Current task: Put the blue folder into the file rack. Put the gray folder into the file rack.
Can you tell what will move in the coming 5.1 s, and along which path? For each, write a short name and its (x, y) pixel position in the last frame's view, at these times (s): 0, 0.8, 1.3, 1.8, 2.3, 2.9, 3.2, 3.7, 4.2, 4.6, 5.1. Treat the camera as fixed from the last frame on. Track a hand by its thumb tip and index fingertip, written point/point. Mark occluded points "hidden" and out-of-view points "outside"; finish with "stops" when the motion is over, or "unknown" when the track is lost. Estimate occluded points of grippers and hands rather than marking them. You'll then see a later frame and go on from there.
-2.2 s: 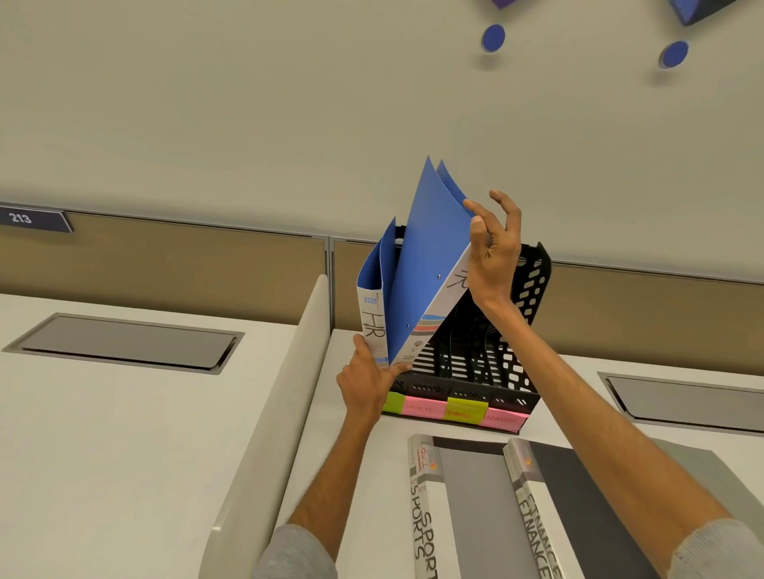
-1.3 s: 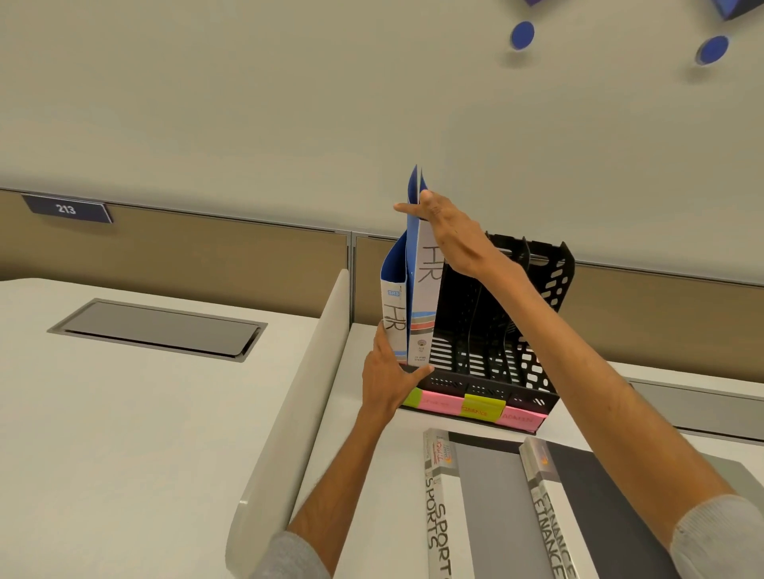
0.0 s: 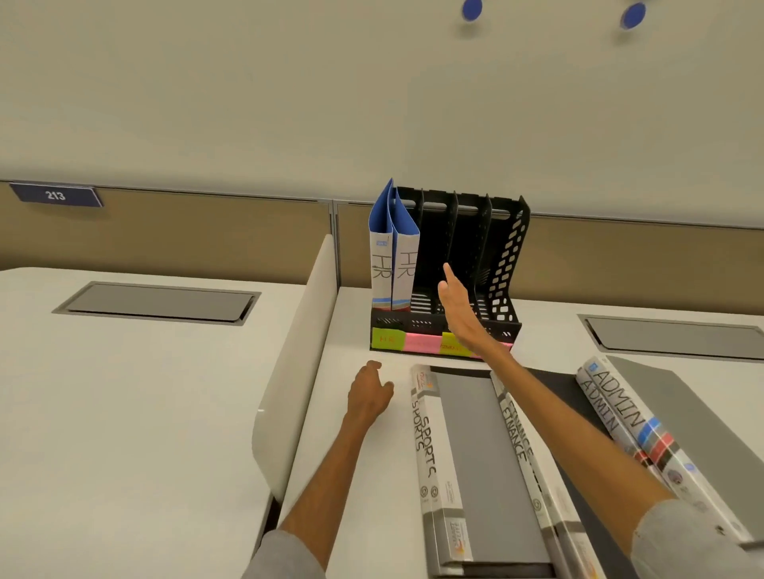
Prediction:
gray SPORTS folder: (477, 460) (477, 460) (460, 453) (468, 423) (466, 369) (467, 280) (458, 245) (445, 248) (434, 241) (438, 240) (437, 254)
left hand: (391, 385)/(377, 366) (420, 442)/(431, 466) (480, 466)/(438, 427) (500, 438)/(468, 387) (517, 388)/(479, 331) (508, 329)/(476, 260) (491, 291)/(459, 242) (451, 325)/(425, 303) (429, 309)/(406, 304) (427, 306)/(415, 315) (423, 303)/(409, 305)
right hand: (439, 285)/(447, 266) (475, 451)/(471, 421) (487, 443)/(472, 419) (489, 362)/(493, 342) (483, 264)/(478, 233) (497, 168)/(503, 142) (494, 146)/(502, 127) (467, 171)/(472, 157) (446, 171)/(452, 160) (450, 176)/(460, 163) (442, 205)/(449, 202)

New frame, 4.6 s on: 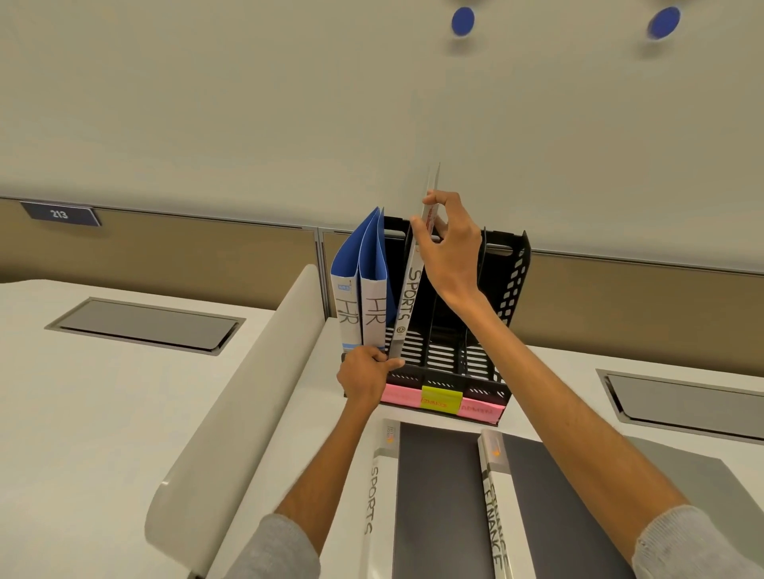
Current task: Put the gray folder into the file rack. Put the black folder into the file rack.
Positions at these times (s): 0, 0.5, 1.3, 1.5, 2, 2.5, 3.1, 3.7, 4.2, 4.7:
gray SPORTS folder: (411, 284) (408, 302) stops
black SPORTS folder: (432, 513) (432, 513) (432, 513) (432, 513) (432, 513) (432, 513) (432, 520) (433, 447) (427, 366) (426, 272)
left hand: (401, 356)/(388, 365) (396, 352)/(383, 352) (392, 410)/(366, 396) (390, 441)/(360, 422) (408, 542)/(364, 514) outside/(357, 564) outside/(367, 540) (439, 537)/(399, 474) (446, 487)/(399, 425) (432, 358)/(411, 335)
right hand: (415, 216)/(428, 202) (410, 248)/(419, 244) (415, 318)/(423, 282) (421, 372)/(424, 343) (425, 493)/(423, 463) (427, 538)/(423, 501) (418, 530)/(421, 496) (452, 383)/(454, 355) (463, 220)/(461, 191) (447, 126)/(460, 130)

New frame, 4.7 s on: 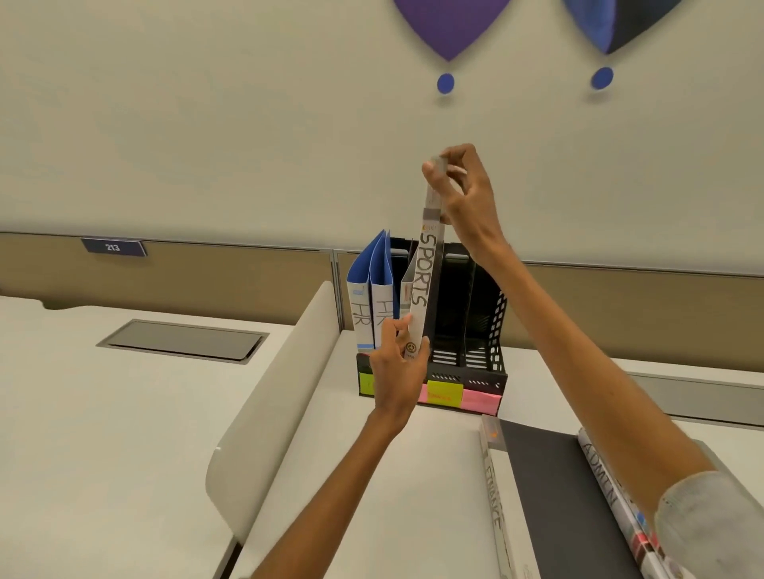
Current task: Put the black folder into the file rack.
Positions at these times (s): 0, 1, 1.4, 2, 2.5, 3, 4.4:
black SPORTS folder: (424, 277) (417, 282) (418, 280) (411, 305) (419, 299) stops
black FINANCE folder: (555, 507) (555, 507) (555, 507) (555, 507) (555, 507) (555, 507) (565, 547)
left hand: (429, 339)/(411, 319) (406, 359)/(397, 345) (412, 346)/(394, 358) (413, 355)/(392, 357) (418, 386)/(395, 377) (451, 428)/(432, 422) (526, 554)/(497, 536)
right hand: (428, 165)/(438, 167) (421, 191)/(406, 201) (421, 188)/(407, 199) (402, 256)/(396, 251) (432, 288)/(445, 266) (482, 370)/(479, 369) (528, 509)/(533, 480)

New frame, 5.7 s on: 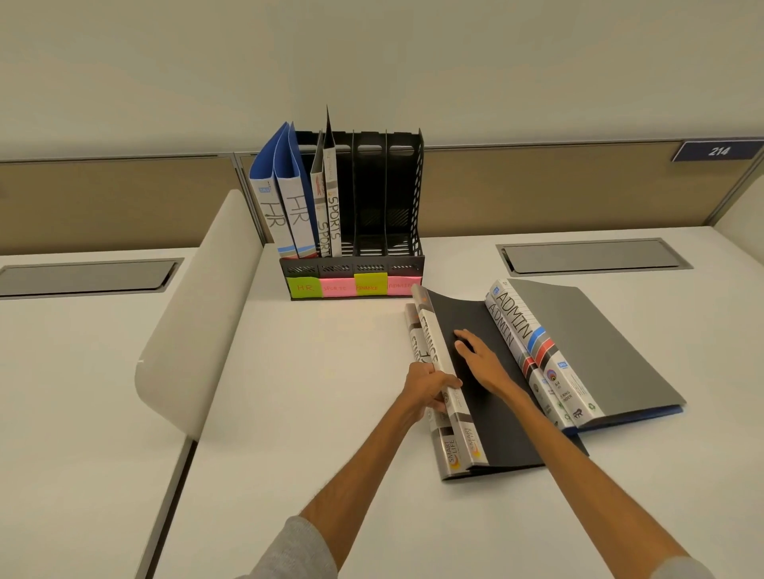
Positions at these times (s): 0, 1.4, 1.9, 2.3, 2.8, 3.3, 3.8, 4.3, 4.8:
black FINANCE folder: (477, 382) (429, 272) (365, 207) (358, 155) (356, 163) (355, 155) (351, 145) (346, 152) (369, 178)
left hand: (462, 381)/(443, 369) (425, 296)/(419, 298) (384, 250)/(379, 256) (375, 214)/(357, 204) (375, 245)/(352, 225) (363, 262)/(340, 251) (364, 250)/(351, 255) (364, 256)/(351, 253) (371, 333)/(357, 321)
right hand: (457, 343)/(455, 332) (400, 153)/(415, 134) (335, 81)/(328, 60) (341, 19)/(335, 1) (349, 79)/(343, 66) (354, 66)/(349, 56) (348, 74)/(348, 63) (352, 155)/(348, 141) (405, 265)/(408, 247)

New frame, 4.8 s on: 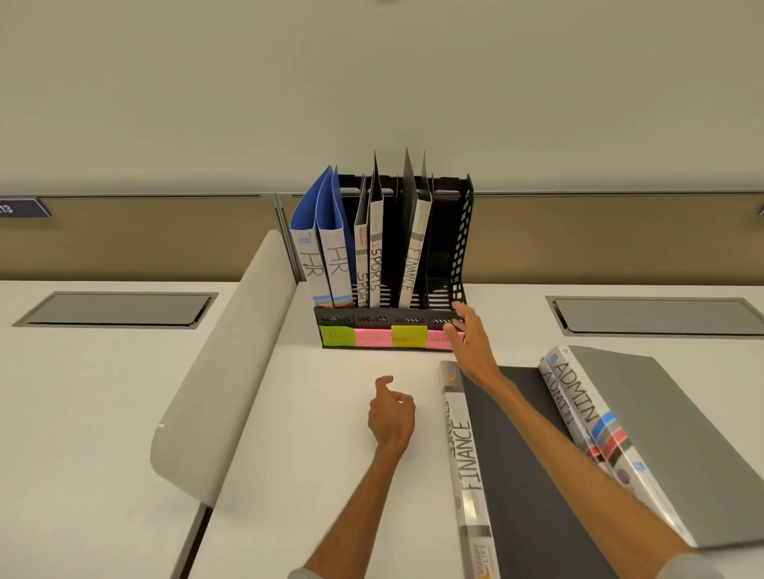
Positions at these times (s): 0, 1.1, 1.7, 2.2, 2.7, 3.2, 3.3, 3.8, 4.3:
black FINANCE folder: (525, 472) (526, 455) (487, 368) (480, 276) (438, 233) (426, 220) (424, 227) (411, 226) (409, 215)
left hand: (407, 397)/(392, 381) (496, 511)/(460, 465) (499, 406)/(472, 356) (499, 353)/(483, 296) (454, 311)/(429, 265) (441, 289)/(417, 248) (429, 300)/(412, 269) (406, 312)/(394, 289) (404, 299)/(389, 307)
right hand: (448, 325)/(453, 304) (504, 448)/(500, 426) (512, 302)/(521, 288) (494, 165)/(514, 120) (451, 122)/(459, 88) (426, 124)/(441, 90) (426, 148)/(437, 117) (413, 126)/(417, 117) (409, 127)/(412, 113)

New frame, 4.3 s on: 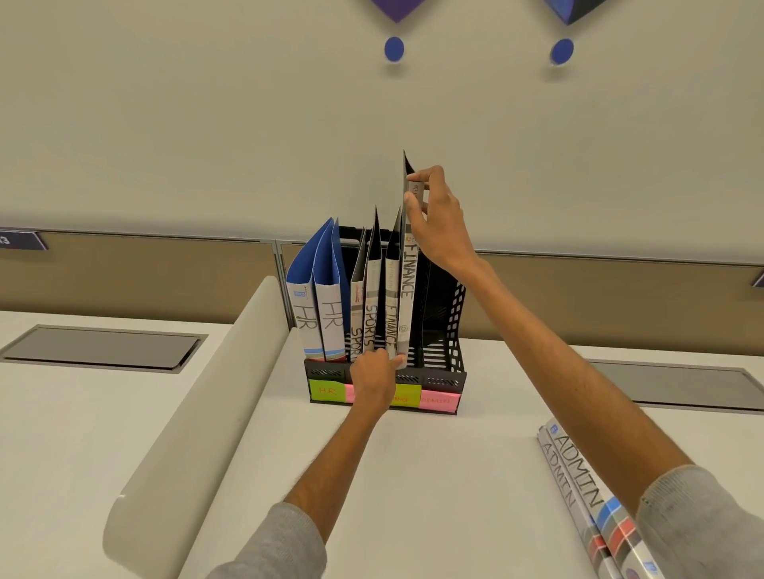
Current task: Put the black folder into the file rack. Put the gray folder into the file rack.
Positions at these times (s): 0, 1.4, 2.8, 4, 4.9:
black FINANCE folder: (407, 272) (413, 296) stops
gray ADMIN folder: (621, 519) (621, 519) (621, 519) (664, 540) (603, 431)
left hand: (398, 357)/(383, 365) (399, 405)/(376, 373) (601, 488)/(554, 466) (625, 520)/(583, 502) (598, 433)/(556, 391)
right hand: (411, 194)/(414, 181) (418, 315)/(438, 276) (671, 506)/(679, 489) (677, 532)/(675, 502) (617, 345)/(621, 331)

